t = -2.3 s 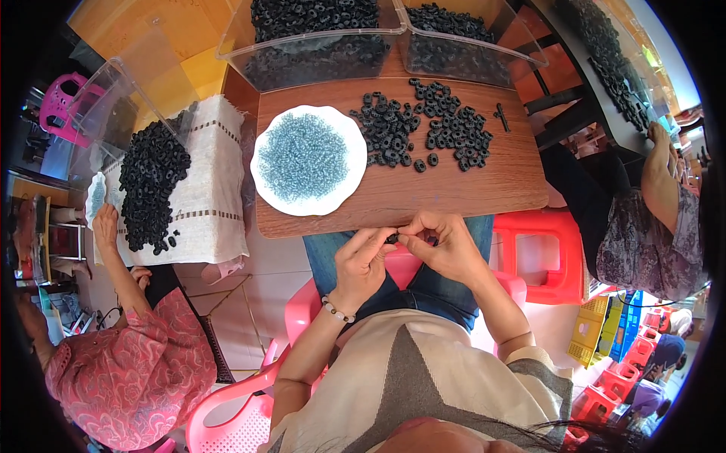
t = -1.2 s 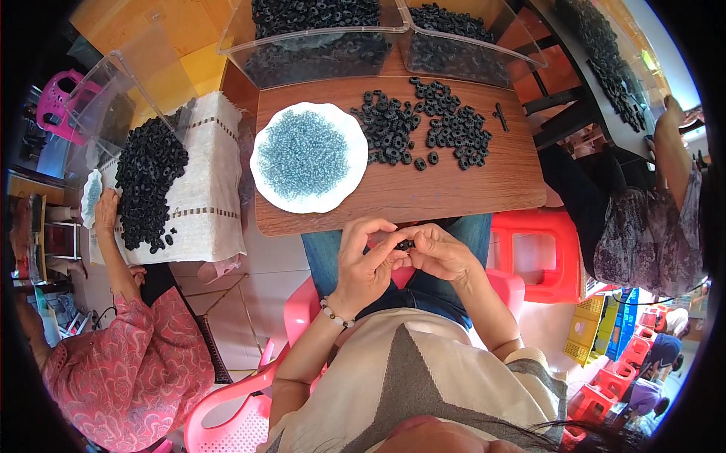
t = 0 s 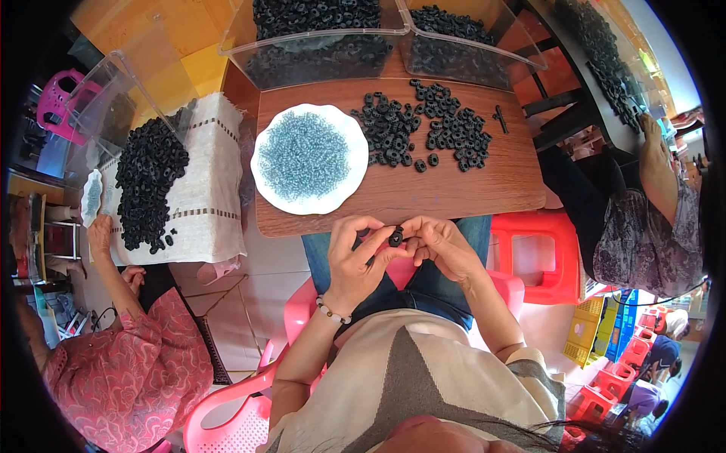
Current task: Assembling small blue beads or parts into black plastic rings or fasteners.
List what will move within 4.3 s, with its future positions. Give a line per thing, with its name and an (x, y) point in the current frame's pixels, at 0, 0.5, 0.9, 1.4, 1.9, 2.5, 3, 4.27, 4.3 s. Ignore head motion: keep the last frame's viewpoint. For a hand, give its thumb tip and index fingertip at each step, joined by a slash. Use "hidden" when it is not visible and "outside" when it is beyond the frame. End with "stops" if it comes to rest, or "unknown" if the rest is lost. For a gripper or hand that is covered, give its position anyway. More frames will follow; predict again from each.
black plastic ring: hidden hidden hidden (420, 110) (419, 111) (385, 220) (359, 221) (374, 222) (375, 223)
left hand: (397, 251)/(393, 228) (391, 240)/(386, 225) (391, 236)/(391, 228) (392, 238)/(392, 231) (391, 237)/(391, 230) (387, 235)/(378, 208) (361, 224)/(362, 214) (372, 224)/(375, 214) (373, 224)/(376, 214)
right hand: (427, 224)/(399, 233) (420, 152)/(427, 158) (471, 48)/(472, 45) (433, 118)/(427, 107) (426, 115)/(427, 104) (393, 221)/(390, 212) (381, 224)/(375, 216) (382, 253)/(383, 250) (383, 253)/(384, 250)

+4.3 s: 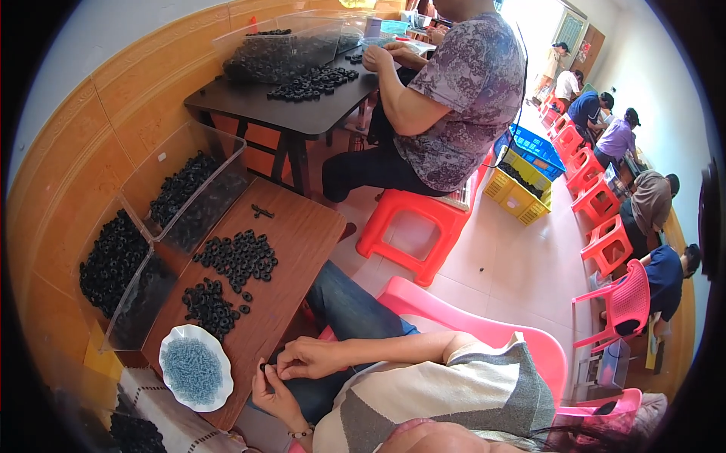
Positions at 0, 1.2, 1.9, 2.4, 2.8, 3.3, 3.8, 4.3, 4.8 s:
black plastic ring: (264, 365) (274, 366) (283, 364) (284, 358) (284, 359) (284, 358) (286, 357) (284, 357) (272, 362)
left hand: (266, 366)/(262, 358) (271, 369)/(280, 365) (284, 368)/(284, 355) (287, 364)/(287, 352) (287, 364)/(286, 352) (287, 362)/(288, 352) (289, 361)/(289, 351) (289, 362)/(287, 351) (281, 365)/(272, 353)
right hand: (283, 377)/(285, 373) (281, 369)/(275, 362) (237, 331)/(234, 329) (205, 328)/(199, 328) (205, 328)/(199, 330) (206, 330)/(199, 331) (201, 338)/(192, 337) (201, 340)/(195, 337) (201, 345)/(196, 341)

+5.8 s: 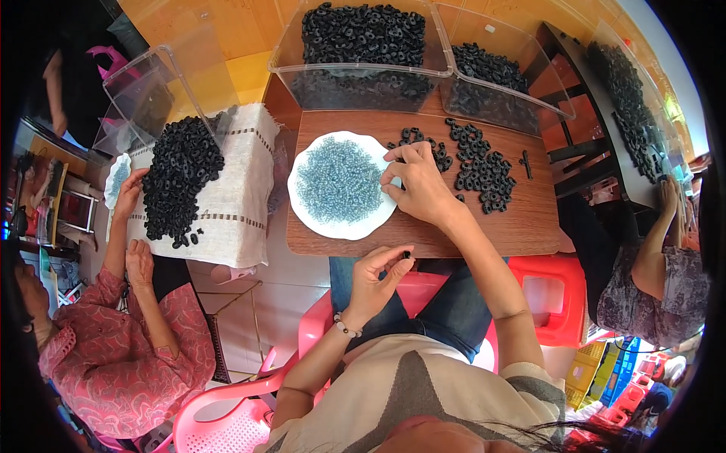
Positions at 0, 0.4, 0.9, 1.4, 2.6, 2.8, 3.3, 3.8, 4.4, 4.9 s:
black plastic ring: (406, 255) (387, 240) (400, 255) (405, 262) (400, 256) (400, 258) (411, 262) (418, 270) (422, 271) (437, 280)
black plastic ring: hidden hidden hidden hidden hidden (452, 138) (426, 261) (424, 268) (425, 270) (439, 281)
small blue bead: (381, 186) (394, 196) (406, 252) hidden hidden hidden hidden hidden hidden hidden
left hand: (410, 263)/(412, 248) (395, 248)/(391, 228) (402, 261)/(401, 242) (405, 268)/(407, 252) (408, 265)/(404, 246) (407, 265)/(404, 247) (416, 270)/(413, 251) (416, 276)/(419, 258) (419, 276)/(424, 261) (430, 285)/(438, 266)
right hand: (390, 188)/(386, 179) (403, 198)/(405, 190) (416, 258)/(419, 250) (414, 266)/(421, 257) (444, 145)/(442, 138) (449, 146)/(448, 139) (429, 261)/(427, 251) (432, 273)/(433, 266) (433, 276)/(434, 269) (460, 275)/(419, 277)

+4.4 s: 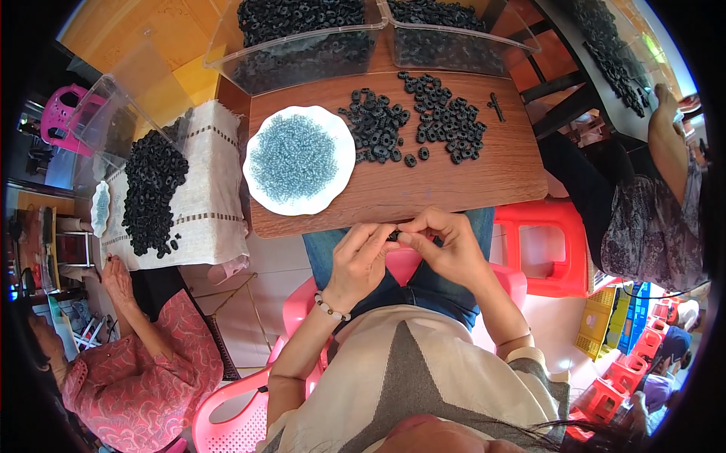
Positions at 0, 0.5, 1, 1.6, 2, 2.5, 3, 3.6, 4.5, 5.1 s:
black plastic ring: (392, 236) (409, 244) (416, 252) (411, 251) (412, 253) (411, 257) (410, 259) (407, 250) (411, 246) (409, 241)
black plastic ring: (396, 234) (411, 244) (417, 252) (412, 251) (413, 253) (412, 257) (411, 259) (408, 250) (413, 245) (410, 241)
left hand: (392, 242)/(393, 225) (403, 250)/(407, 228) (408, 258)/(415, 240) (408, 258)/(409, 239) (399, 260)/(408, 239) (401, 261)/(410, 242) (398, 262)/(410, 243) (393, 256)/(406, 235) (410, 258)/(409, 235) (414, 260)/(407, 232)
right hand: (404, 240)/(405, 232) (431, 235)/(390, 243) (435, 246)/(395, 243) (425, 243)/(393, 243) (425, 247)/(385, 239) (423, 253)/(397, 241) (423, 253)/(399, 241) (423, 245)/(393, 239) (434, 236)/(396, 243) (429, 223)/(413, 230)

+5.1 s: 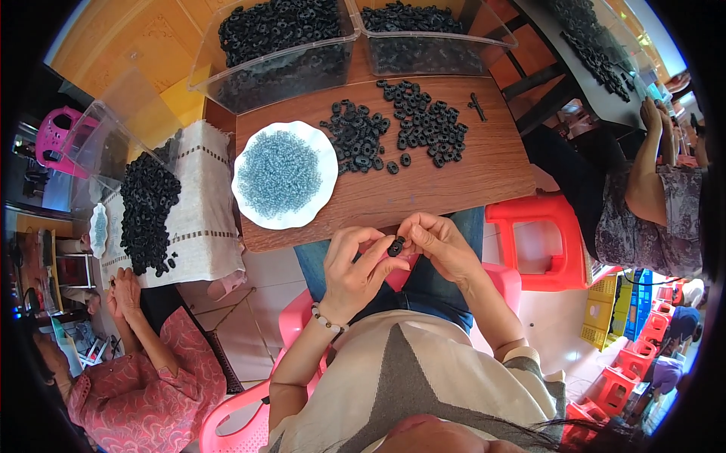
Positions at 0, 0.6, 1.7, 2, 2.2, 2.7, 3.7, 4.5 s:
black plastic ring: (392, 168) (392, 168) (392, 168) (392, 168) (392, 168) (391, 170) (365, 223) (364, 223)
left hand: (402, 265)/(392, 238) (401, 261)/(397, 238) (381, 234)/(375, 216) (377, 232)/(376, 224) (373, 234)/(371, 233) (375, 233)/(374, 227) (365, 229)/(365, 216) (369, 228)/(366, 210)
right hand: (413, 227)/(399, 236) (414, 237)/(387, 244) (410, 163)/(417, 163) (443, 9)/(449, 7) (425, 64)/(424, 60) (397, 177)/(401, 163) (379, 232)/(370, 218) (333, 149)/(327, 139)

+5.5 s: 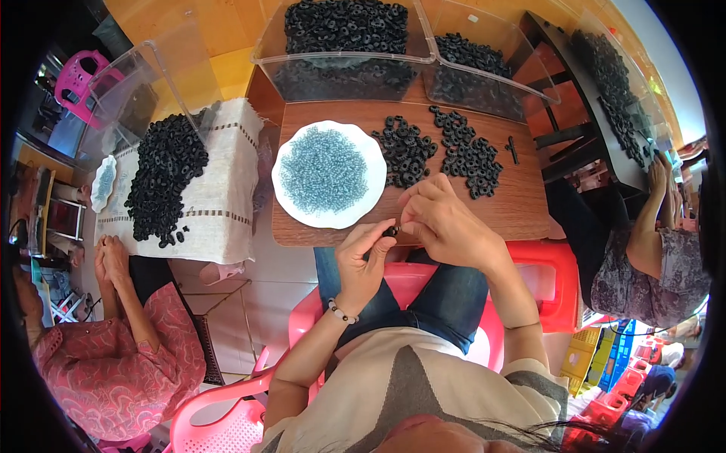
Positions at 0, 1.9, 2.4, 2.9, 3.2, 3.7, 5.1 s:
black plastic ring: (390, 232) (403, 240) (401, 239) (402, 239) (400, 240) (404, 243) (412, 255)
black plastic ring: hidden hidden hidden hidden (441, 170) (420, 247) (416, 255)
left hand: (393, 238)/(391, 219) (405, 246)/(404, 233) (404, 247)/(408, 229) (405, 247)/(408, 229) (403, 247)/(406, 229) (407, 250)/(406, 231) (408, 257)/(413, 245)
right hand: (413, 226)/(412, 220) (415, 238)/(417, 231) (409, 230)/(412, 221) (430, 173)/(435, 165) (441, 171)/(437, 169) (424, 237)/(418, 233) (421, 255)/(422, 254)

